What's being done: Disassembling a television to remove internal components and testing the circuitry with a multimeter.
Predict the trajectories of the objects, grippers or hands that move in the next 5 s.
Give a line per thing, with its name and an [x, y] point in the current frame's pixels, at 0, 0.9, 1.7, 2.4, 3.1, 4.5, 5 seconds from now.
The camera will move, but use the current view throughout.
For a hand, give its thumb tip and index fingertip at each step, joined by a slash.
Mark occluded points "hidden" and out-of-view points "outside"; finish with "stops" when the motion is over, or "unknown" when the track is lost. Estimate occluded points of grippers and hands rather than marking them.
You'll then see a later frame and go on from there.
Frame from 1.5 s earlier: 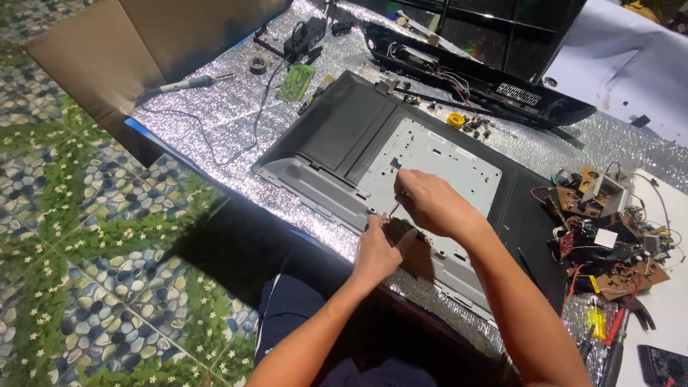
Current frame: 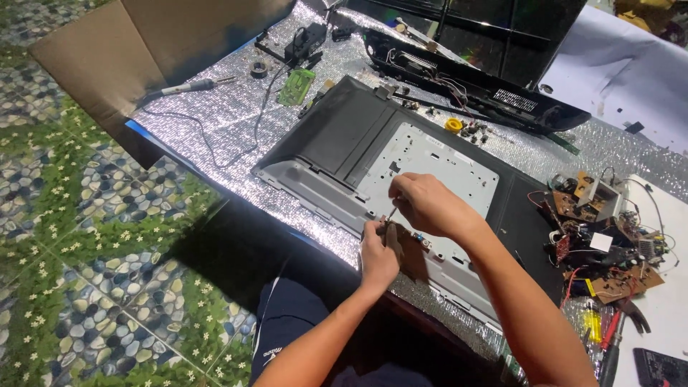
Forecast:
left hand: [390, 226]/[388, 233] [383, 229]/[387, 237] [384, 228]/[387, 235] [388, 242]/[393, 235] [394, 246]/[383, 236] [385, 229]/[387, 236] [389, 229]/[388, 233]
right hand: [394, 201]/[395, 199] [400, 205]/[399, 202] [383, 190]/[399, 198] [390, 167]/[402, 201] [400, 173]/[397, 207] [429, 168]/[423, 201] [426, 171]/[421, 201]

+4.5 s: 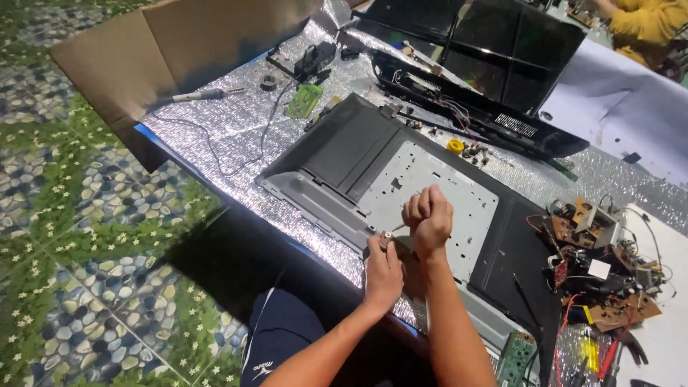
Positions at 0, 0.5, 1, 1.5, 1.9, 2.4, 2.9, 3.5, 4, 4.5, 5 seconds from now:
metal screwdriver with gold cap: [404, 225] [405, 222] [403, 220] [403, 220] [400, 217] [403, 221] [400, 217] [401, 218] [400, 218] [400, 218] [398, 212]
right hand: [437, 186]/[429, 217] [434, 189]/[427, 217] [433, 187]/[426, 216] [437, 187]/[423, 213] [413, 188]/[419, 218] [444, 186]/[427, 208] [414, 180]/[407, 204] [425, 180]/[426, 207] [422, 183]/[424, 209] [423, 182]/[422, 209] [419, 178]/[414, 201]

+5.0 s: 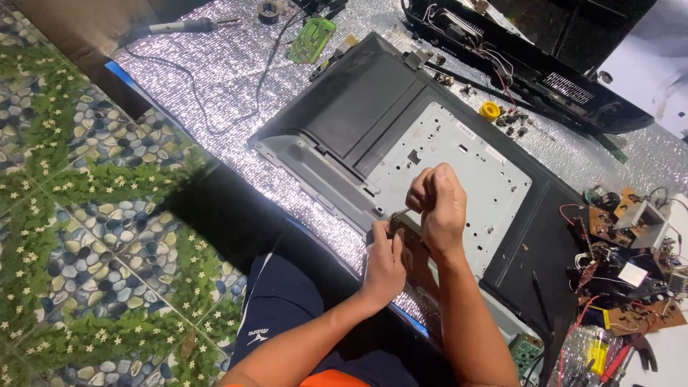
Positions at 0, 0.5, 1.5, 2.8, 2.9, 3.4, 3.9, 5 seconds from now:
metal screwdriver with gold cap: [412, 207] [413, 209] [424, 207] [424, 219] [425, 211] hidden hidden hidden
left hand: [397, 235]/[399, 238] [396, 235]/[398, 239] [400, 230]/[389, 217] [415, 225]/[419, 229] [412, 226]/[419, 224] [421, 231]/[425, 227] [414, 227]/[411, 237] [400, 235]/[403, 243]
right hand: [443, 168]/[433, 196] [443, 171]/[435, 193] [423, 197]/[431, 199] [404, 187]/[409, 211] [436, 173]/[426, 214] [425, 203]/[434, 236] [424, 179]/[415, 214] [414, 203]/[424, 235]

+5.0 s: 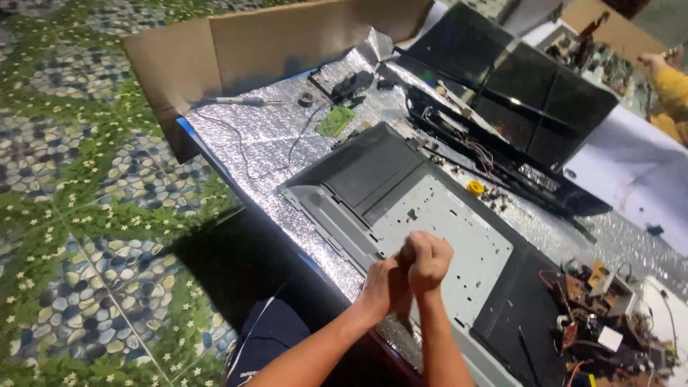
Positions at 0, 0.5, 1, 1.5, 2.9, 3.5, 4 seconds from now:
left hand: [401, 274]/[403, 281] [409, 266]/[407, 269] [409, 261]/[403, 272] [398, 263]/[407, 261] [404, 258]/[408, 262] [405, 269]/[406, 265] [388, 270]/[399, 265]
right hand: [416, 235]/[423, 263] [414, 246]/[428, 265] [410, 239]/[428, 255] [423, 221]/[426, 250] [424, 226]/[415, 247] [405, 247]/[428, 268] [419, 222]/[431, 248]

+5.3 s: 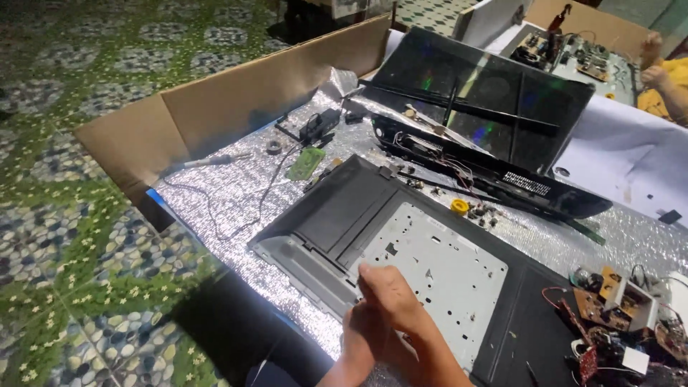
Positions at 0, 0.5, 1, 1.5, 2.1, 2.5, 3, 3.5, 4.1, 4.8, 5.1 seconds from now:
left hand: [386, 312]/[380, 329] [382, 310]/[390, 308] [371, 330]/[352, 325] [379, 324]/[372, 338] [388, 331]/[371, 325] [376, 305]/[378, 312] [381, 307]/[388, 311] [383, 301]/[384, 315] [393, 307]/[387, 325] [392, 305]/[385, 324] [397, 299]/[388, 322]
right hand: [363, 267]/[379, 302] [381, 306]/[385, 305] [393, 298]/[392, 295] [385, 303]/[392, 306] [371, 291]/[382, 293] [381, 287]/[383, 275] [378, 282]/[389, 274] [382, 294]/[362, 274] [371, 289]/[375, 270] [378, 300]/[369, 273] [379, 305]/[370, 291]

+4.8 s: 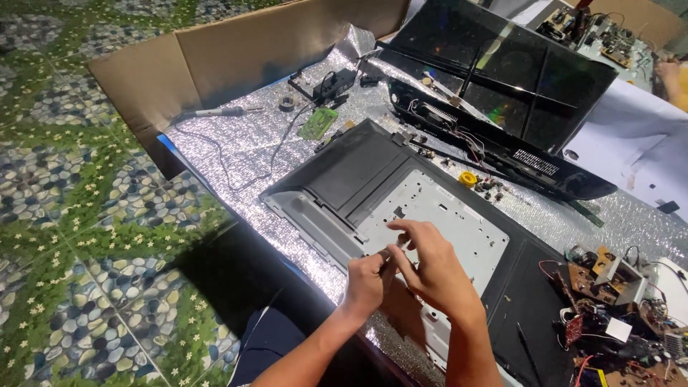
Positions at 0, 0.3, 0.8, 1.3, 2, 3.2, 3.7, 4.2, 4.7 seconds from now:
metal screwdriver with gold cap: [396, 246] [390, 251] [368, 219] [301, 260] [290, 271] [321, 293] [343, 292] stops
small narrow green circuit board: [395, 271] [395, 271] [395, 271] [396, 264] [396, 251] [574, 267] outside outside outside
left hand: [401, 257]/[392, 274] [408, 251]/[397, 272] [379, 226]/[375, 235] [327, 240]/[328, 267] [316, 247]/[319, 275] [337, 284]/[322, 292] [375, 284]/[367, 297] [379, 280]/[374, 301] [382, 278]/[373, 304]
right hand: [393, 247]/[388, 222] [393, 252]/[387, 238] [398, 249]/[393, 221] [390, 284]/[388, 262] [388, 264]/[388, 250] [598, 274]/[591, 268] outside outside outside

